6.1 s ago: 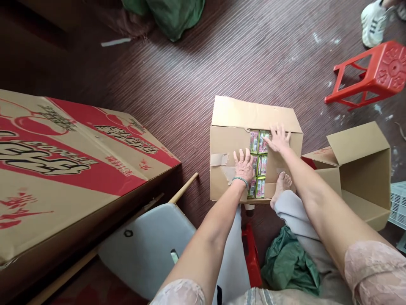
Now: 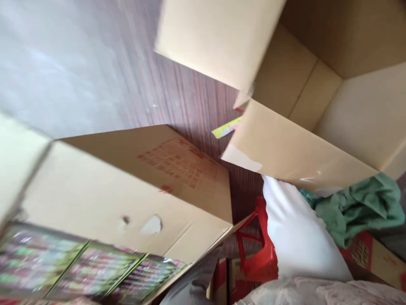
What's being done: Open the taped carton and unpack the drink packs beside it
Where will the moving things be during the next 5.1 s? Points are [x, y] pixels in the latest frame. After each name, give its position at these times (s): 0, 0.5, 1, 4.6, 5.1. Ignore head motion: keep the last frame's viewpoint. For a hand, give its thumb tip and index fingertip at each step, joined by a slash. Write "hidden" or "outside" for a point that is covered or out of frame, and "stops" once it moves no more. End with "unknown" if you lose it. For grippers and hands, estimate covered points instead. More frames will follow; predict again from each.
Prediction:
empty open cardboard carton: [311, 93] [311, 93] [326, 80] outside outside

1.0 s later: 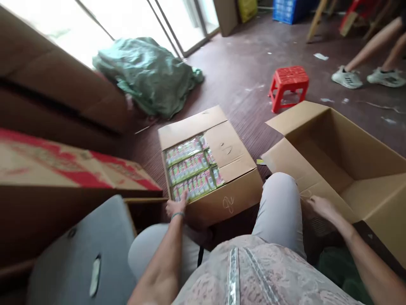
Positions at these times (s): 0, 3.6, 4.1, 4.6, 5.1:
empty open cardboard carton: [336, 169] [327, 166] stops
small pale-handled knife: [95, 276] [84, 269] [198, 167] [232, 155] [227, 160]
green and pink drink pack: hidden [224, 173] [224, 173] [233, 168] [235, 170]
left hand: [185, 192]/[173, 201] [91, 277]/[99, 272] [204, 170]/[202, 173] [217, 167]/[217, 166] [218, 167]/[219, 167]
right hand: [308, 189]/[310, 196] [254, 138]/[256, 132] [186, 164]/[195, 169] [233, 157]/[233, 159] [230, 161]/[230, 162]

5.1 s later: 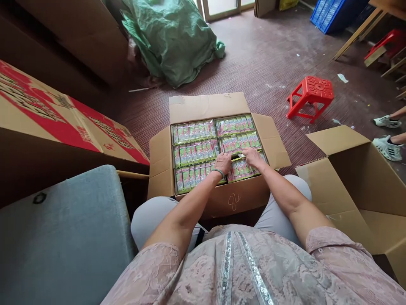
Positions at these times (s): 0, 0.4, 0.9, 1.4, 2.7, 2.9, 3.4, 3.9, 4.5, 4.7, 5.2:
small pale-handled knife: [242, 156] [243, 158] [249, 158] [213, 159] [253, 144] [250, 142] [246, 139] [243, 136] [236, 137] [240, 140] hidden
green and pink drink pack: [246, 168] [246, 164] [249, 154] [222, 161] [230, 161] [227, 164] [297, 139] hidden hidden hidden hidden
left hand: [231, 161]/[232, 161] [236, 162]/[228, 155] [231, 171]/[228, 158] [208, 177]/[200, 161] [207, 175]/[207, 159] [213, 173]/[209, 155] [217, 172]/[213, 161] [216, 177]/[214, 165] stops
right hand: [244, 157]/[244, 158] [250, 157]/[246, 158] [251, 159]/[246, 155] [219, 163]/[219, 163] [248, 147]/[251, 144] [235, 173]/[227, 152] [294, 141]/[304, 137] [244, 138]/[241, 135] [239, 142]/[241, 139] [242, 139]/[242, 141] unknown

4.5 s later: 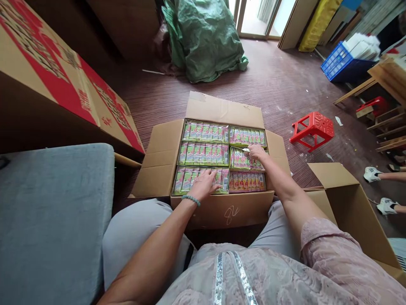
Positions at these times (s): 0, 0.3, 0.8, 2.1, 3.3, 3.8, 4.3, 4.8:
small pale-handled knife: [246, 150] [248, 154] hidden [251, 166] [294, 161] [274, 166] [247, 172] hidden
green and pink drink pack: [246, 159] [249, 161] hidden [258, 163] [276, 179] [227, 194] [219, 198] [216, 196]
left hand: [219, 186]/[217, 174] [220, 187]/[218, 176] [220, 186]/[218, 174] [241, 160]/[239, 160] [247, 180]/[248, 165] [211, 201]/[202, 184] [206, 196]/[197, 177] [211, 193]/[195, 178]

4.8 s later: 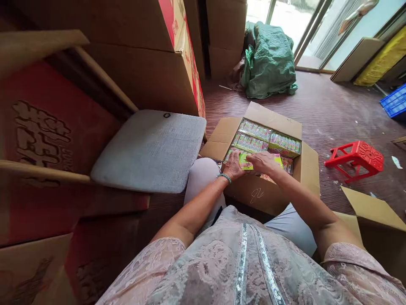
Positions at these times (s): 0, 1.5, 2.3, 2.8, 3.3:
green and pink drink pack: [260, 161] [262, 162] [265, 167] stops
right hand: [253, 162]/[250, 163] [248, 159]/[247, 160] [286, 166]/[281, 165] unknown

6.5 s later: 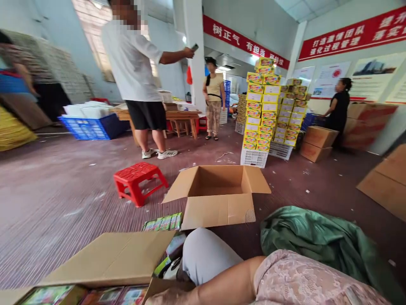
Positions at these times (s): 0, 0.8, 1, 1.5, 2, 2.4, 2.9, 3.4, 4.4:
small pale-handled knife: hidden hidden outside hidden hidden hidden hidden [133, 298] hidden
green and pink drink pack: hidden outside outside outside outside outside outside outside [144, 243]

